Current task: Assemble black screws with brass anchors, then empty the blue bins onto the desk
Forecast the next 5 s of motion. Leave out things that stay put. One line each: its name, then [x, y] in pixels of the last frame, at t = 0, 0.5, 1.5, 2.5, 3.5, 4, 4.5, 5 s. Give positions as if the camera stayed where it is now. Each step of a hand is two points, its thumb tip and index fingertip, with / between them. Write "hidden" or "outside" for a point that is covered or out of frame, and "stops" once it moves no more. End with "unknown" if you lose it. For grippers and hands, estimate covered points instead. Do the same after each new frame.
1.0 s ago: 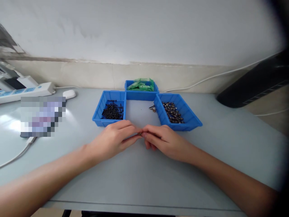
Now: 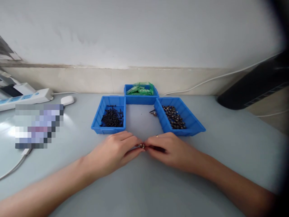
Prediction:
brass anchor with screw: [154, 114] [154, 114] [154, 114] [137, 136] [138, 144] [140, 143] [140, 141] [139, 143]
left hand: [142, 151]/[141, 148] [143, 149]/[139, 147] [134, 148]/[130, 151] [135, 147]/[132, 149] [138, 148]/[134, 151] [138, 147]/[134, 149] [138, 147]/[140, 142] [136, 148]/[137, 146]
right hand: [148, 149]/[151, 158] [147, 146]/[148, 152] [165, 113]/[167, 113] [142, 138]/[140, 140] [141, 145]/[147, 150] [142, 143]/[150, 151] [144, 144]/[148, 152] [144, 145]/[143, 150]

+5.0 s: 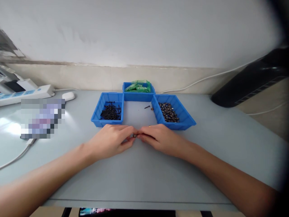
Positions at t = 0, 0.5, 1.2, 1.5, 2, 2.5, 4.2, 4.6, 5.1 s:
brass anchor with screw: [135, 135] [136, 133] [136, 131] [136, 131] [138, 133] [137, 139] [138, 140] [141, 139] [141, 140]
left hand: [132, 139]/[133, 138] [133, 136]/[133, 135] [134, 136]/[134, 135] [134, 135]/[136, 132] [134, 137]/[136, 135] [135, 142]/[131, 144] [136, 138]/[130, 147] stops
right hand: [140, 136]/[139, 141] [140, 135]/[137, 137] [141, 134]/[140, 136] [142, 135]/[141, 138] [142, 136]/[144, 141] [142, 139]/[146, 144] [145, 144]/[144, 146] [147, 145]/[145, 145] [146, 146]/[147, 145]

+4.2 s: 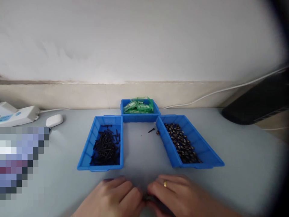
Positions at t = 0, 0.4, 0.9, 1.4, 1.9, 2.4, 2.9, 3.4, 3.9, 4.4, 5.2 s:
brass anchor with screw: [145, 198] [149, 196] [149, 197] [146, 190] [149, 191] [150, 189] [152, 201] [176, 142] hidden hidden hidden
black screw: [151, 130] [151, 130] [151, 130] [151, 130] [151, 130] [151, 130] [151, 130] [151, 130] [151, 130] [149, 147] [142, 184]
left hand: [143, 200]/[134, 209] [143, 200]/[137, 210] [142, 201]/[137, 211] [140, 199]/[135, 206] [144, 205]/[148, 202] [141, 194]/[146, 201] [143, 201]/outside [139, 195]/[136, 201] [136, 195]/[129, 204] [136, 197]/[129, 204] [138, 195]/[136, 197]
right hand: [154, 197]/[154, 203] [158, 200]/[156, 202] [157, 203]/[159, 204] [152, 194]/[153, 199] [151, 195]/[150, 198] [155, 200]/[157, 201] [159, 211]/[147, 202] [177, 147]/[174, 142] [168, 153]/[159, 148] [149, 138]/[148, 139] [148, 190]/[146, 192]

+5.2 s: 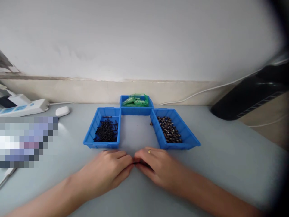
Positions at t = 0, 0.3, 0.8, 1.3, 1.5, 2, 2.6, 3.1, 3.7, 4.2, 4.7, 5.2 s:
left hand: [130, 165]/[129, 169] [130, 163]/[129, 168] [128, 162]/[127, 166] [129, 161]/[130, 164] [134, 169]/[135, 166] [133, 168]/[135, 171] [136, 169]/[131, 172] [134, 166]/[137, 167] [131, 162]/[129, 166] [129, 163]/[127, 167] [131, 163]/[133, 165] [130, 165]/[125, 173]
right hand: [139, 164]/[137, 165] [141, 161]/[140, 163] [138, 163]/[140, 166] [137, 167]/[140, 170] [138, 166]/[140, 169] [137, 167]/[142, 169] [138, 170]/[137, 170] [139, 166]/[142, 170] [139, 161]/[140, 164] [139, 161]/[140, 164] [139, 161]/[144, 166] [138, 166]/[137, 168]

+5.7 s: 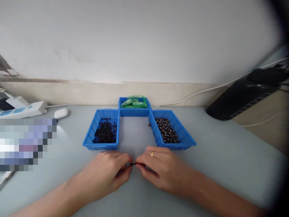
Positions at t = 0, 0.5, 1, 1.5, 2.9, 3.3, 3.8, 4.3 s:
black screw: [133, 164] [137, 162] [135, 158] [134, 162] hidden [134, 161] [136, 163] [133, 165]
left hand: [128, 167]/[125, 173] [131, 171]/[138, 170] [129, 163]/[130, 163] [130, 166]/[129, 170] [132, 170]/[129, 179] [130, 163]/[133, 165] [131, 165]/[135, 164] [125, 167]/[124, 175]
right hand: [140, 165]/[139, 168] [140, 165]/[142, 170] [142, 159]/[139, 161] [142, 161]/[137, 162] [145, 168]/[140, 175] [141, 161]/[142, 168] [142, 165]/[142, 172] [142, 162]/[141, 168]

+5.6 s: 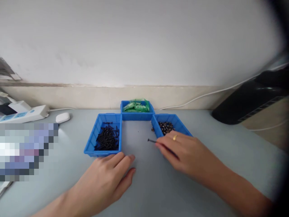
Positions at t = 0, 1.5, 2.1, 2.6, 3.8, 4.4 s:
small brass anchor: [153, 130] hidden [139, 172] [138, 167] [140, 170] [137, 169]
left hand: [132, 171]/[134, 166] [132, 173]/[125, 180] [132, 179]/[131, 183] [132, 173]/[133, 179] [138, 174]/[136, 180] [134, 174]/[137, 173]
right hand: [161, 143]/[160, 148] [149, 131]/[147, 135] [147, 175]/[140, 176] [141, 175]/[137, 173] [143, 174]/[142, 176] [143, 173]/[144, 177]

